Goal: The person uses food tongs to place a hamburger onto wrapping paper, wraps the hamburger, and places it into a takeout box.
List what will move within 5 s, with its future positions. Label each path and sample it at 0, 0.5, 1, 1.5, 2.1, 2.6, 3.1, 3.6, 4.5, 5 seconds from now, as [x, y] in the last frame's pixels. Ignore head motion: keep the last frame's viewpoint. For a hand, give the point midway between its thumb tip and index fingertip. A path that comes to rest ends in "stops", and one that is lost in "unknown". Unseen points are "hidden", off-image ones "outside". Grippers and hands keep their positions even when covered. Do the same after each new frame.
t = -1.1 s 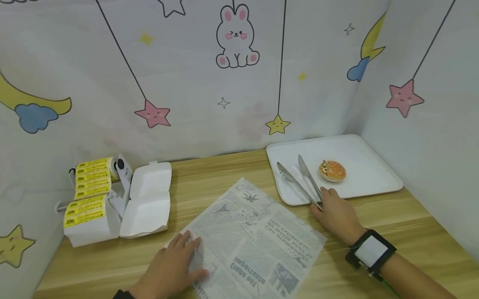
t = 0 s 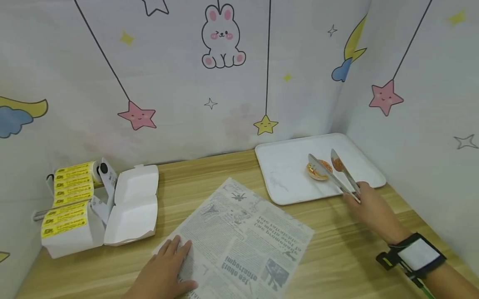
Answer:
metal food tongs: [338, 176] [339, 178] [338, 178] [337, 174] [279, 204] [263, 227] [264, 233] [266, 228] [345, 168] [342, 175]
sesame bun hamburger: [320, 169] [320, 169] [319, 170] [315, 163] [248, 193] [236, 221] [236, 227] stops
right hand: [343, 192] [345, 191] [344, 193] [343, 188] [294, 216] [280, 237] [280, 242] [283, 235] [350, 180] [347, 186]

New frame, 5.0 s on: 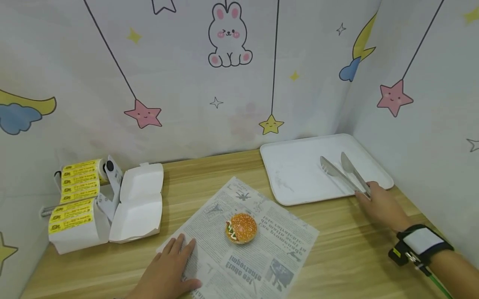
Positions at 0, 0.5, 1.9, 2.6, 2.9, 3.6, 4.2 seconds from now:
metal food tongs: [349, 177] [347, 178] [349, 189] stops
left hand: [195, 260] [195, 260] [199, 235] [230, 184] [230, 186] [231, 176] [235, 225]
right hand: [353, 188] [351, 195] [286, 246] stops

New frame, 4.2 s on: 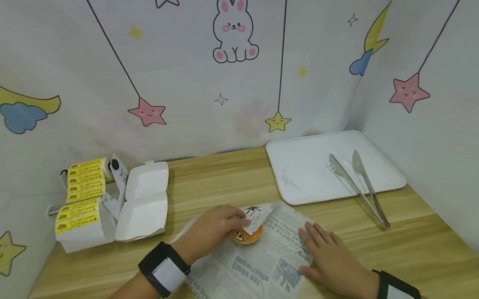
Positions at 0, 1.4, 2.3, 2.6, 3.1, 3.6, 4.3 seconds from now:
left hand: [241, 225] [241, 239] [241, 240] [240, 241] [240, 242] [241, 233] [235, 216]
right hand: [293, 247] [265, 282] [268, 264] [277, 258] [283, 253] [283, 258] [285, 239]

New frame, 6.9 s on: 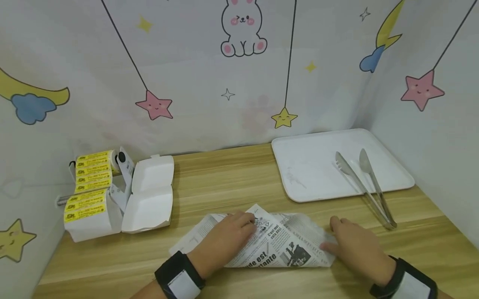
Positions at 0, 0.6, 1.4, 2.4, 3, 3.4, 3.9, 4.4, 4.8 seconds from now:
left hand: [249, 231] [254, 234] [256, 237] [257, 238] [256, 239] [256, 240] [257, 241] [254, 236] [257, 237]
right hand: [321, 239] [318, 239] [309, 227] [285, 221] [264, 212] [271, 225] [271, 233] stops

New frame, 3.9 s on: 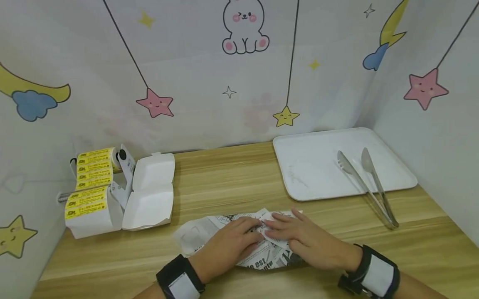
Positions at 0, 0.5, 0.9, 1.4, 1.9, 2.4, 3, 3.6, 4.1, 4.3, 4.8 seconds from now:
right hand: [272, 232] [269, 231] [269, 230] [273, 224] [283, 243] [273, 250] [275, 249] [287, 259] [296, 216] [289, 220] [286, 218]

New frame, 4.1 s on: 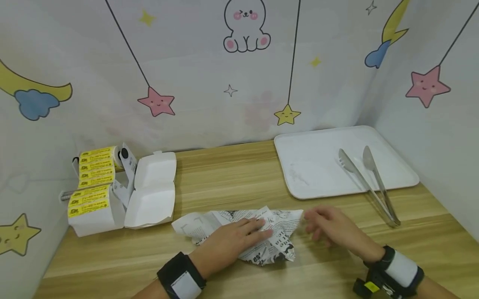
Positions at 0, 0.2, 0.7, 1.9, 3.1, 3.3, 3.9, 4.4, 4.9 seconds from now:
left hand: [256, 234] [256, 234] [258, 234] [259, 234] [256, 233] [254, 231] [246, 233] [245, 235] [181, 214]
right hand: [298, 215] [291, 218] [287, 216] [292, 261] [266, 232] [266, 233] [264, 234] [256, 234] [257, 235]

